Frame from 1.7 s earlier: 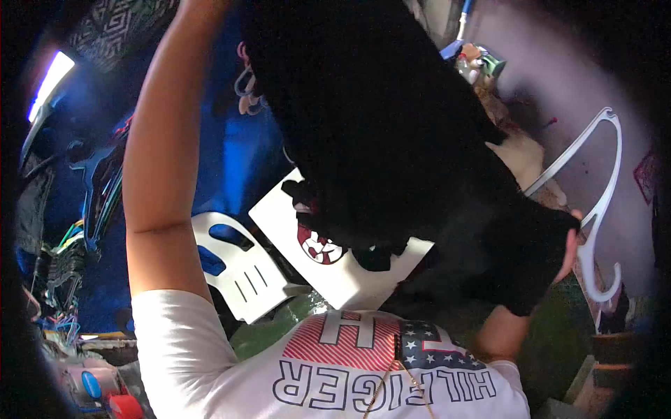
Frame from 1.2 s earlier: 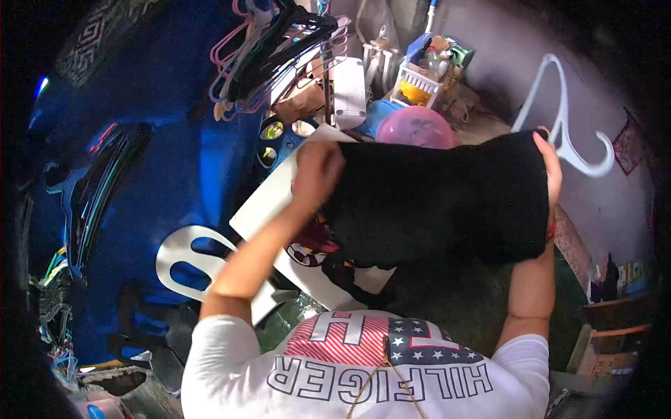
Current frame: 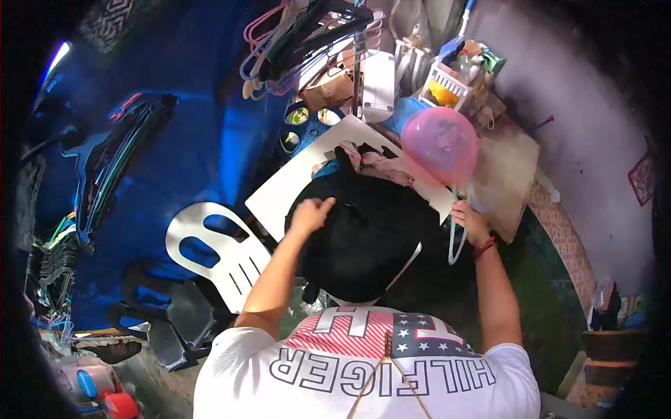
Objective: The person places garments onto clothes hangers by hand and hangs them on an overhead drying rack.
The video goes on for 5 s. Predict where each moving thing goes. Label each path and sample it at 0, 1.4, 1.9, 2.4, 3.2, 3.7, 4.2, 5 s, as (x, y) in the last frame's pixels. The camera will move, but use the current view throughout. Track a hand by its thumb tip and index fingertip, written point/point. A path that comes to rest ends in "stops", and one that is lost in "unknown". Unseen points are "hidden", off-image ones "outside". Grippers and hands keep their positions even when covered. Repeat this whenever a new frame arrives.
black hooded top: (365, 233) (352, 245) (360, 244) (346, 236) (352, 247) (351, 261) (336, 270) (343, 266)
white plastic hanger: (459, 215) (406, 201) (401, 190) (410, 191) (427, 218) (403, 249) (417, 243) (402, 258)
left hand: (331, 200)/(323, 212) (317, 218)/(323, 226) (335, 225)/(330, 220) (286, 186)/(287, 190) (334, 262)/(316, 252) (344, 231)/(329, 225) (308, 217)/(302, 208) (321, 252)/(316, 244)
right hand: (461, 204)/(457, 202) (384, 195)/(385, 191) (382, 199)/(384, 189) (390, 204)/(397, 202) (453, 218)/(447, 225) (417, 251)/(414, 243) (447, 250)/(447, 250) (398, 253)/(386, 263)

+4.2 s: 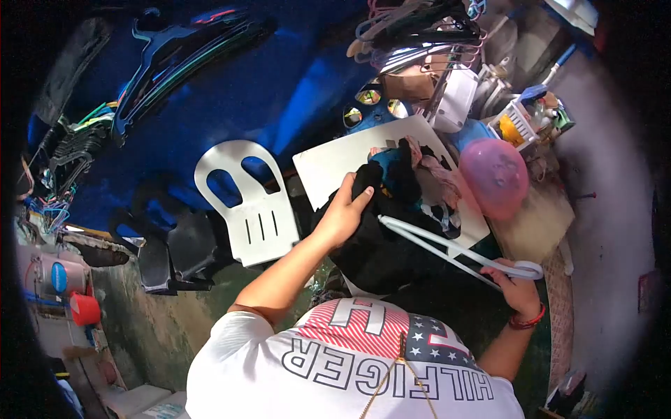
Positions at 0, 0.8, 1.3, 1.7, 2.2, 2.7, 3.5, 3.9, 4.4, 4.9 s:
black hooded top: (380, 251) (393, 249) (397, 241) (411, 241) (418, 236) (413, 233) (398, 240) (398, 248) (442, 263) (501, 272)
white plastic hanger: (461, 255) (450, 262) (459, 232) (465, 230) (479, 218) (485, 216) (449, 226) (440, 237) (448, 221) (501, 215)
left hand: (374, 191)/(367, 181) (379, 228)/(374, 219) (391, 200)/(388, 191) (414, 205)/(412, 195) (416, 194)/(411, 191) (376, 223)/(370, 216) (409, 203)/(404, 196) (425, 221)/(431, 197) (407, 215)/(407, 187) (423, 205)/(429, 158)
right hand: (486, 270)/(484, 271) (448, 256)/(433, 261) (434, 262)/(440, 262) (429, 259)/(430, 248) (484, 248)/(471, 247) (485, 244)/(478, 241) (442, 252)/(434, 247) (411, 262)/(410, 262) (494, 298)/(504, 289) (587, 299)/(576, 295)

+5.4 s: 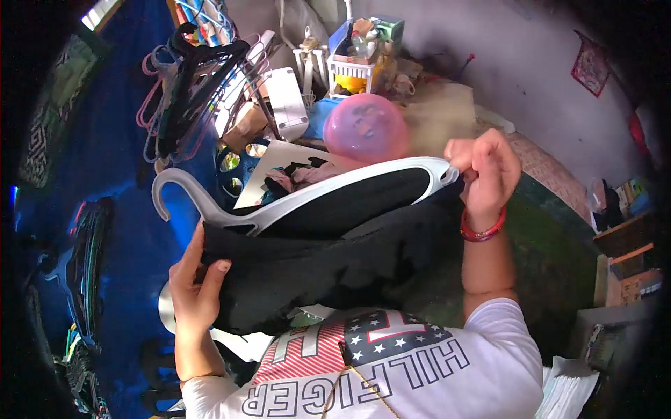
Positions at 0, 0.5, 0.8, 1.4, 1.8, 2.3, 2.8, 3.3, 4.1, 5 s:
black hooded top: (330, 262) (302, 262) (305, 261) (308, 261) (375, 253) (535, 276) outside hidden hidden hidden
white plastic hanger: (278, 213) (266, 207) (272, 198) (266, 193) (407, 112) hidden hidden hidden hidden hidden
left hand: (223, 263)/(199, 221) (233, 248)/(228, 202) (243, 243)/(246, 199) (230, 245)/(224, 193) (299, 195)/(317, 64) (380, 82)/(348, 26) outside/(577, 382) unknown
right hand: (487, 148)/(472, 161) (389, 188)/(378, 147) (362, 186)/(359, 175) (401, 191)/(395, 166) (505, 159)/(487, 113) unknown

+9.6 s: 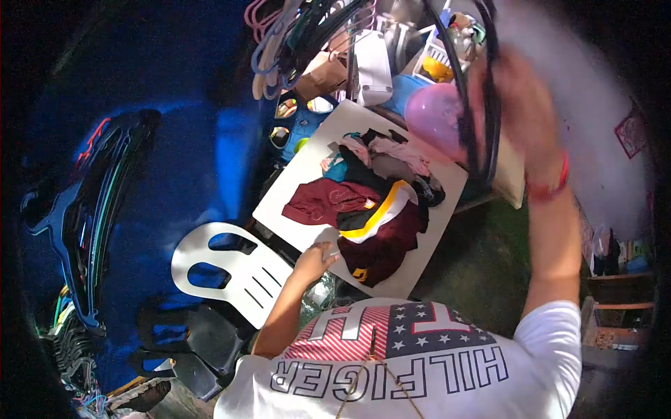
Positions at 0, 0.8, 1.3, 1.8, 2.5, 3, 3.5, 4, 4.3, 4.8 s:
maroon sports jersey: (362, 225) (456, 151) (427, 204) (389, 193) (429, 204) (437, 197) (454, 220) (440, 237) (443, 235) (441, 223)
black plastic hanger: (477, 89) (469, 234) (547, 166) (459, 214) (462, 194) (466, 204) (493, 194) (475, 206) (498, 177) (502, 224)
left hand: (338, 258)/(330, 243) (496, 37)/(507, 42) (334, 113)/(355, 114) (382, 251)/(384, 239) (441, 187)/(438, 150) (456, 239)/(436, 182) (446, 218)/(445, 206) (434, 229)/(442, 213) (431, 291)/(441, 271) (429, 204)/(449, 197)
right hand: (495, 75)/(474, 76) (443, 256)/(457, 248) (537, 158)/(535, 155) (452, 223)/(450, 211) (442, 221)/(448, 218) (440, 218)/(454, 209) (494, 209)/(500, 197) (470, 242)/(477, 216) (484, 204)/(491, 194) (487, 246)/(482, 236)

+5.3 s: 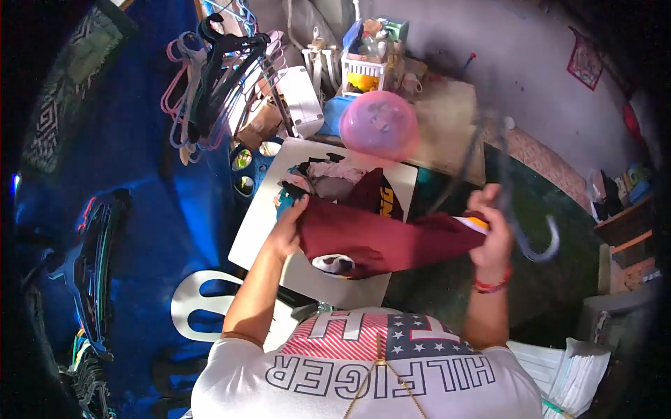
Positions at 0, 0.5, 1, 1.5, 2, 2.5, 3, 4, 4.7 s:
maroon sports jersey: (377, 239) (365, 242) (369, 241) (438, 248) (529, 219) (507, 326) (495, 412) outside outside
black plastic hanger: (498, 189) (410, 285) (401, 276) (527, 229) (620, 250) (566, 326) outside hidden hidden
left hand: (310, 200)/(327, 201) (354, 288)/(354, 275) (369, 245)/(372, 239) (417, 214)/(414, 204) (564, 142)/(557, 131) (578, 293)/(588, 288) (546, 354)/(551, 349) outside outside
right hand: (478, 207)/(477, 198) (398, 283)/(403, 273) (389, 283)/(399, 268) (509, 247)/(520, 241) (614, 272)/(614, 259) (556, 333)/(553, 327) outside unknown

